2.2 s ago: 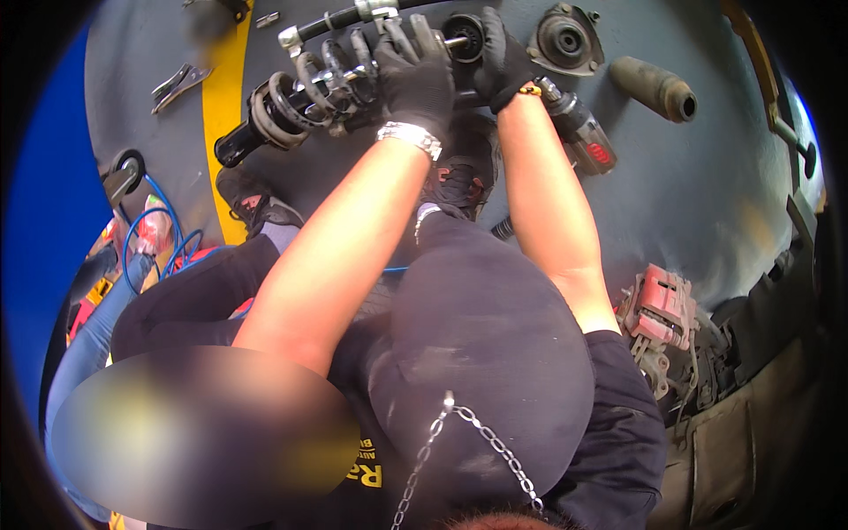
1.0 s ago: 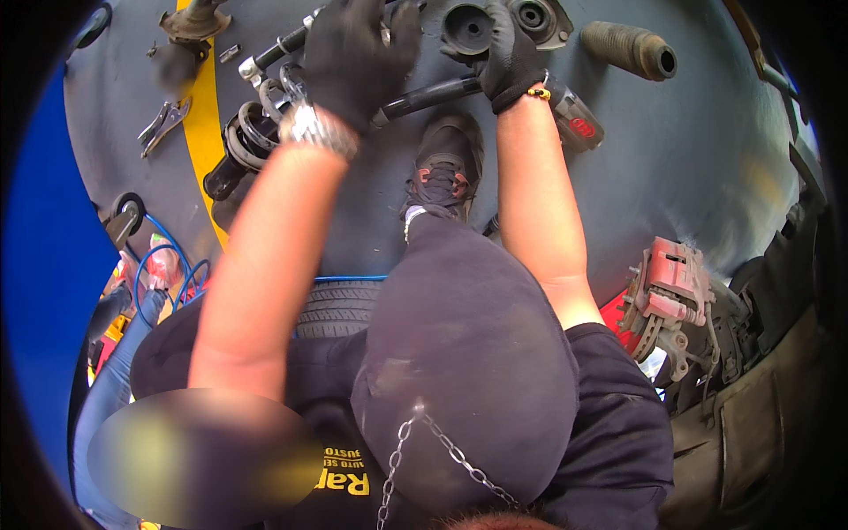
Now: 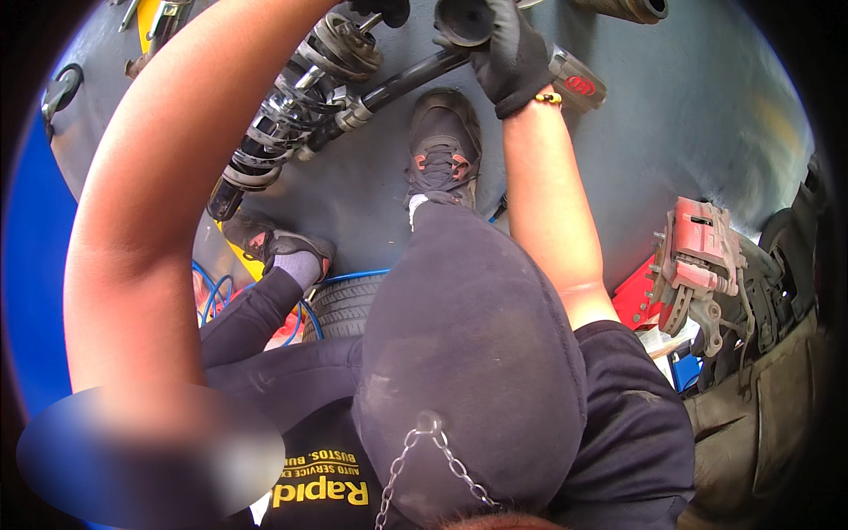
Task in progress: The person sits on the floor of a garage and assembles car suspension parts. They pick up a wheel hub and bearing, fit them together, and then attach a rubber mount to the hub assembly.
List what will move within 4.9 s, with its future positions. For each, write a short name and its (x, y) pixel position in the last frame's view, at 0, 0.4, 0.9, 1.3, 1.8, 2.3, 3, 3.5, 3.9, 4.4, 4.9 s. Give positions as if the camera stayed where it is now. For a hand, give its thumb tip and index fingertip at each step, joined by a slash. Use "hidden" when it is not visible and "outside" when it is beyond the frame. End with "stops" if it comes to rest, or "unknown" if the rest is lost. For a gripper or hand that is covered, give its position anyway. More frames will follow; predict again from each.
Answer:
round black bearing disc: (465, 17) (417, 14) (424, 19) (430, 25) (439, 33) stops
left hand: (392, 17)/(376, 6) (380, 18)/(366, 9) (382, 27)/(388, 3) (380, 26)/outside (376, 25)/outside (316, 49)/(377, 39) (336, 50)/(394, 7) (347, 81)/outside (357, 74)/outside (359, 65)/outside (366, 73)/outside
right hand: outside outside (439, 3)/outside (412, 39)/(417, 17) (351, 73)/(382, 22) (333, 91)/(364, 25) (355, 84)/(383, 20) (349, 75)/(368, 16) (345, 75)/(373, 19) (350, 73)/(370, 9) (356, 74)/(374, 21)

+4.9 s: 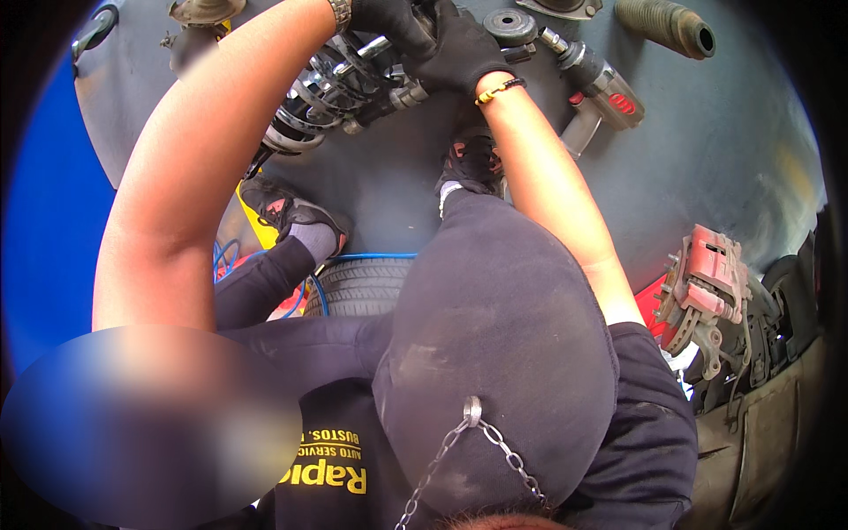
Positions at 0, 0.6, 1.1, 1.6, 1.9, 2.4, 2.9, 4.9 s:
strut with coil spring and clamped compressors: (331, 82) (346, 81) (345, 78) (355, 78) (356, 77) (352, 72) (351, 74) (356, 85)
left hand: (424, 54)/outside (412, 20)/outside (228, 146)/(246, 144) (245, 145)/(258, 145) (240, 147)/(251, 144) (240, 150)/(251, 147) (238, 150)/(249, 147) (246, 147)/(257, 144)
right hand: (411, 55)/(436, 7) (407, 51)/(449, 3) (408, 58)/outside (422, 61)/(444, 0) (474, 42)/(444, 23) (462, 27)/(445, 29) (432, 20)/(420, 23) (445, 30)/(438, 2)

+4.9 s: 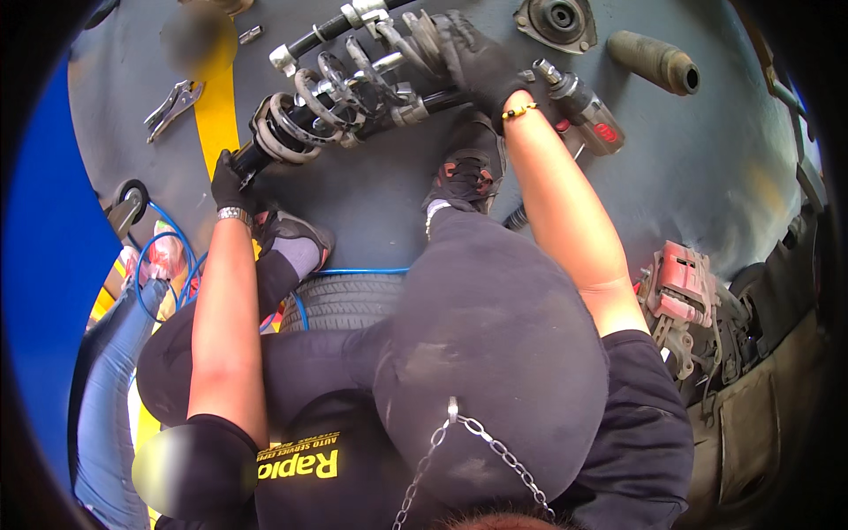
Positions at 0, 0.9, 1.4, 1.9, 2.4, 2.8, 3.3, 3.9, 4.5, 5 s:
strut with coil spring and clamped compressors: (344, 95) (351, 95) (360, 90) (369, 95) (369, 90) (376, 90) (371, 92) (367, 93) (365, 91) (363, 88)
round black bearing disc: hidden hidden hidden (441, 39) (478, 40) hidden hidden hidden hidden hidden
triangular strut top mount: (559, 17) (559, 17) (559, 17) (559, 17) (559, 17) (540, 12) (528, 14) (517, 11) (500, 8) (486, 20)
left hand: (226, 152)/(237, 150) (231, 156)/(246, 149) (242, 148)/(244, 149) (404, 82)/(436, 26) (423, 71)/(474, 21) (436, 67)/(458, 31) (426, 67)/(455, 32) (430, 68)/(453, 31) (428, 74)/(457, 33) (449, 20)/outside
right hand: (439, 47)/(436, 20) (407, 65)/(442, 8) (404, 53)/(451, 8) (399, 67)/(448, 11) (443, 58)/(462, 28) (554, 16)/(570, 10) (532, 18)/(550, 16) (529, 11)/(540, 9) (504, 8)/(531, 11) (492, 22)/(512, 3)

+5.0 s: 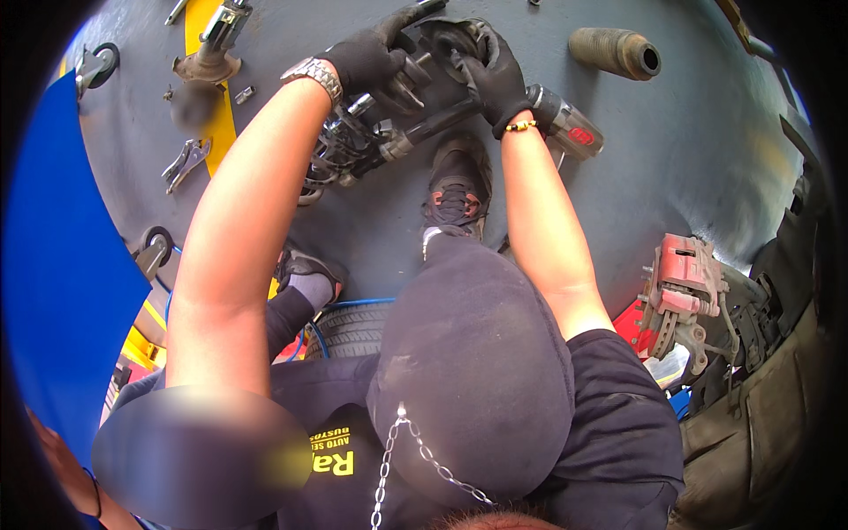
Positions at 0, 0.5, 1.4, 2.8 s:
strut with coil spring and clamped compressors: (347, 138) (352, 133) (358, 134) (392, 123)
triangular strut top mount: (453, 50) (424, 63) (423, 64) (438, 70)
small round rubber cap with metal centre: hidden (472, 33) (462, 33) (510, 41)
left hand: (411, 62)/(425, 22) (394, 51)/(402, 3) (430, 72)/(425, 21) (430, 52)/(425, 46)
right hand: (458, 52)/(475, 28) (427, 87)/(439, 39) (464, 50)/(474, 16) (501, 56)/(523, 33)

